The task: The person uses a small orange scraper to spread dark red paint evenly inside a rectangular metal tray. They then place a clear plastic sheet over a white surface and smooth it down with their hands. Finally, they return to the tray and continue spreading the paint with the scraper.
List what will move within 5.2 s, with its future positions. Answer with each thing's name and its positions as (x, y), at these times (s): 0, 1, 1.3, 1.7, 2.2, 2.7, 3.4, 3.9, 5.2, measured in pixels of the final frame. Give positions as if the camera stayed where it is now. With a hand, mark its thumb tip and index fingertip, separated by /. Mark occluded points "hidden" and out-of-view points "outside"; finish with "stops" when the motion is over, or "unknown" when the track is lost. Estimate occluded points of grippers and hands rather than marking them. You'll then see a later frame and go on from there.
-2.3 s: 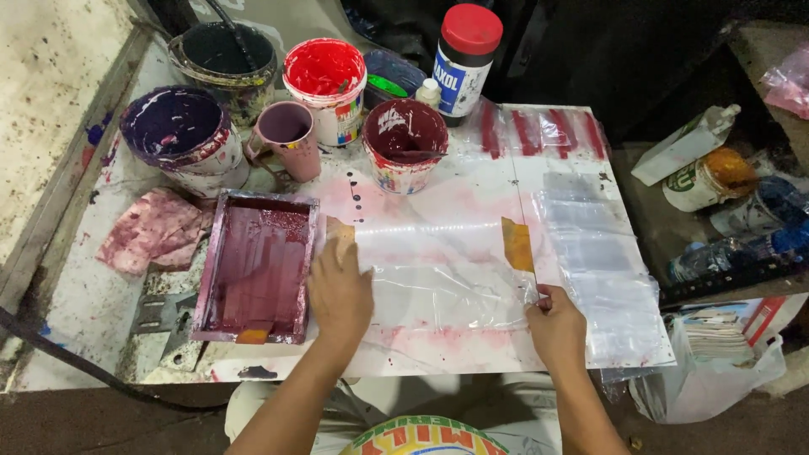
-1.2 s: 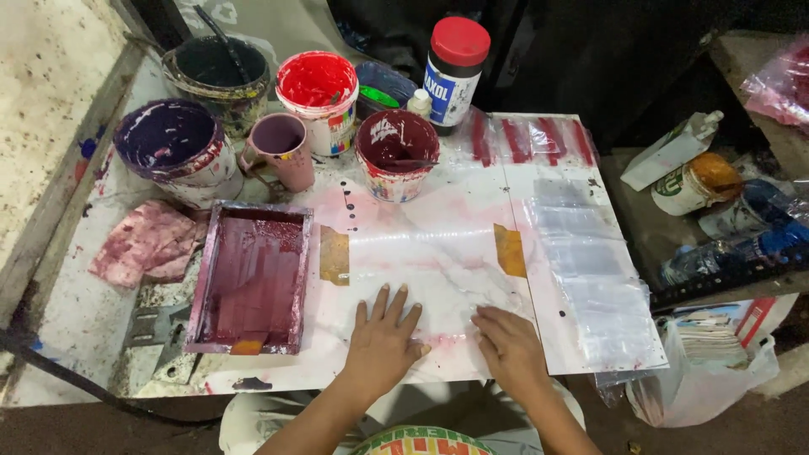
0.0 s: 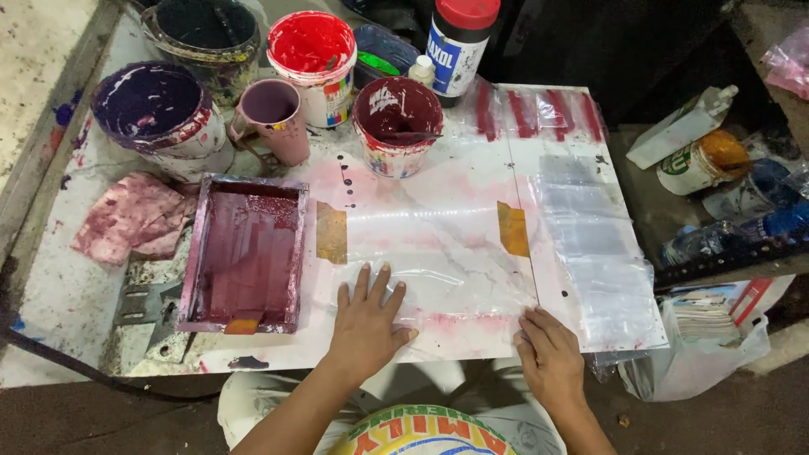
clear plastic sheet: (430, 284) (429, 288) (429, 288) (427, 290) (430, 288) (499, 250) (425, 293) (429, 286) (433, 288)
left hand: (412, 329)/(401, 284) (410, 325)/(399, 286) (431, 329)/(415, 278) (456, 347)/(455, 308) (460, 317)/(471, 316) (462, 264)/(453, 259) (351, 268)/(330, 257) (352, 288)/(341, 264) (342, 306)/(336, 283)
right hand: (520, 335)/(521, 320) (517, 319)/(513, 314) (520, 312)/(517, 311) (512, 316)/(513, 312) (532, 318)/(527, 297) (466, 331)/(504, 259) (496, 285)/(495, 266) (505, 270)/(492, 248) (528, 282)/(528, 260)

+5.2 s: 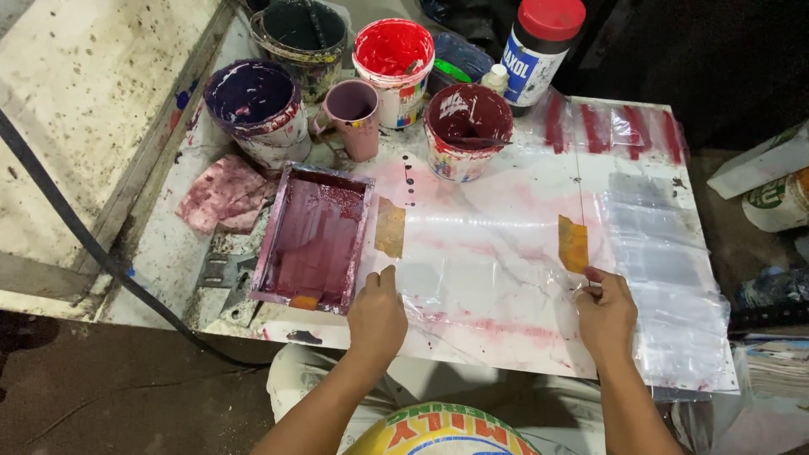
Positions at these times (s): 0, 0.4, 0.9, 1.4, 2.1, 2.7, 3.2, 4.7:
clear plastic sheet: (483, 291) (488, 295) (488, 297) (482, 300) (476, 296) (469, 297) stops
left hand: (393, 296)/(390, 273) (425, 311)/(423, 288) (425, 317)/(415, 291) (456, 331)/(454, 297) (454, 327)/(452, 294) (449, 329)/(436, 286) (495, 334)/(491, 288) (502, 338)/(491, 289)
right hand: (584, 299)/(586, 276) (604, 285)/(599, 273) (603, 323)/(599, 308) (568, 351)/(566, 331) (545, 341)/(548, 321) (536, 345)/(538, 326) (539, 346)/(542, 328) (556, 321)/(566, 295)

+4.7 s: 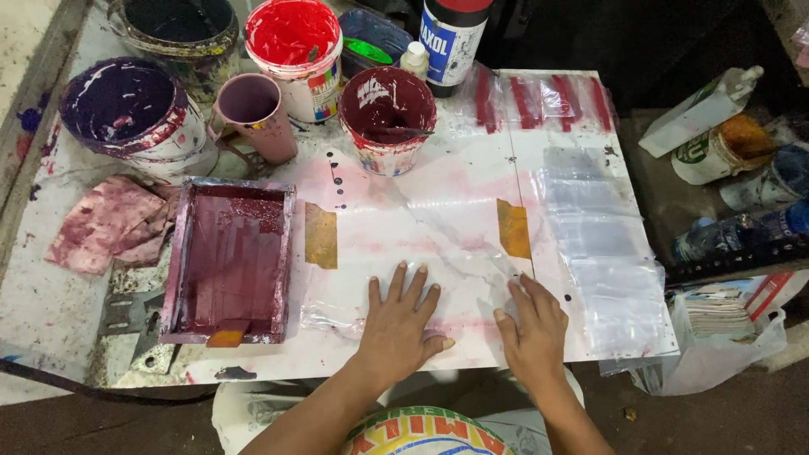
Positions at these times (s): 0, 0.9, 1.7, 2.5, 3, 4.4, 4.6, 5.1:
right hand: (503, 313)/(511, 285) (498, 316)/(516, 300) (495, 321)/(496, 308) (500, 318)/(501, 310) (495, 299)/(507, 289) (527, 307)/(512, 291) (523, 320)/(526, 317) (518, 317)/(512, 307)

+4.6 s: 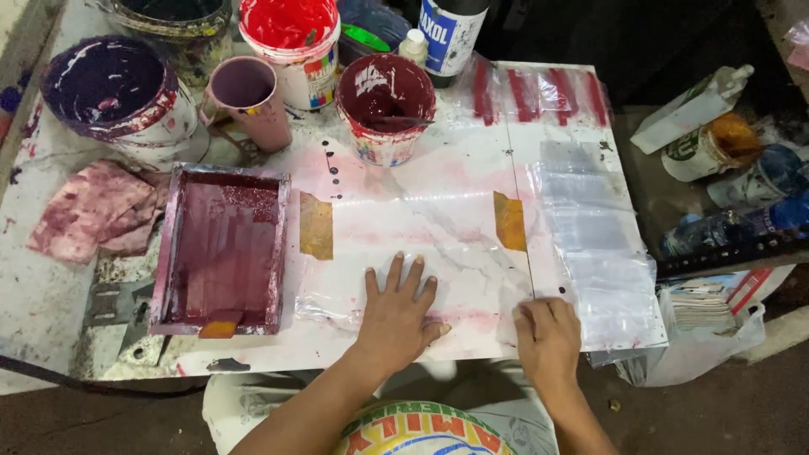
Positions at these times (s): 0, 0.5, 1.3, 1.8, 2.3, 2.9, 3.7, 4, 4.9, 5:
left hand: (446, 324)/(432, 281) (447, 327)/(433, 280) (449, 326)/(429, 279) (450, 326)/(430, 278) (440, 322)/(423, 271) (326, 329)/(319, 310) (371, 344)/(363, 310) (369, 347)/(353, 314) (384, 304)/(368, 265) (384, 304)/(363, 263)
right hand: (520, 312)/(523, 309) (516, 309)/(510, 299) (499, 317)/(501, 306) stops

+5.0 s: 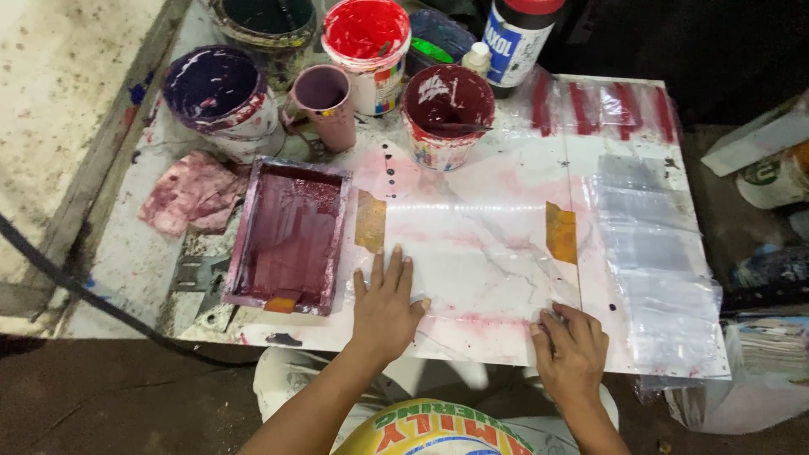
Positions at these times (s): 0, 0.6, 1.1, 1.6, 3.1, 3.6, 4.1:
clear plastic sheet: (455, 291) (458, 286) (460, 284) (457, 279) (451, 250) (456, 262) (454, 287)
left hand: (425, 300)/(408, 260) (424, 300)/(419, 262) (428, 299)/(420, 260) (426, 300)/(419, 262) (427, 300)/(416, 261) (425, 297)/(411, 261) (351, 276)/(343, 259)
right hand: (536, 324)/(540, 314) (547, 322)/(559, 300) (473, 284)/(485, 239) (578, 277)/(568, 254) (544, 277)/(559, 295) (567, 288)/(563, 291) (572, 293)/(573, 290)

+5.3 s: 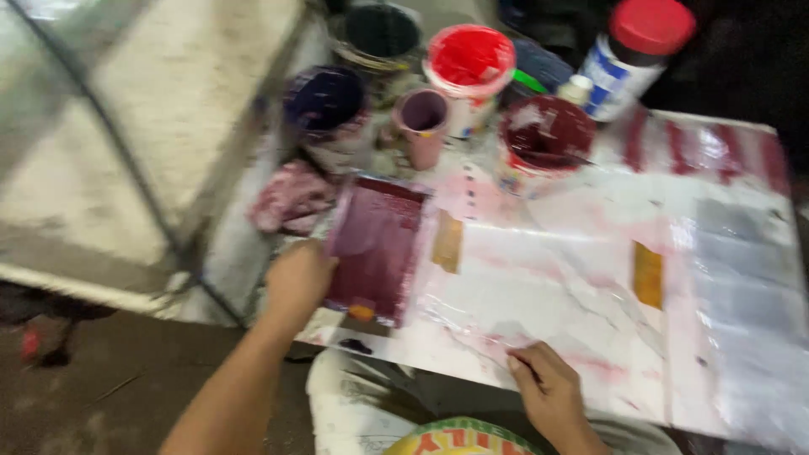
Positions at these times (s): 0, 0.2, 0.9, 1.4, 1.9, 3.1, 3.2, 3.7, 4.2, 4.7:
clear plastic sheet: (533, 318) (546, 319) (574, 322) (555, 318) stops
rectangular metal tray with dark red paint: (372, 250) (362, 246) (457, 276) (529, 301) (555, 307) (584, 323) (595, 325) (614, 329) (611, 329) (545, 298)
left hand: (333, 264)/(317, 263) (323, 258)/(307, 271) (420, 292)/(404, 299) (486, 313)/(474, 318) (512, 320)/(499, 325) (535, 334)/(520, 335) (543, 337)/(532, 347) (558, 343)/(548, 349) (558, 343)/(547, 346) (513, 317)/(495, 322)
right hand: (513, 358)/(508, 356) (530, 366)/(524, 363) (591, 391)/(582, 383) (637, 388)/(638, 372) (650, 398)/(640, 383) (659, 441)/(652, 416) (671, 442)/(663, 416) (697, 442)/(689, 422) (691, 440)/(683, 422) (695, 435)/(685, 421)

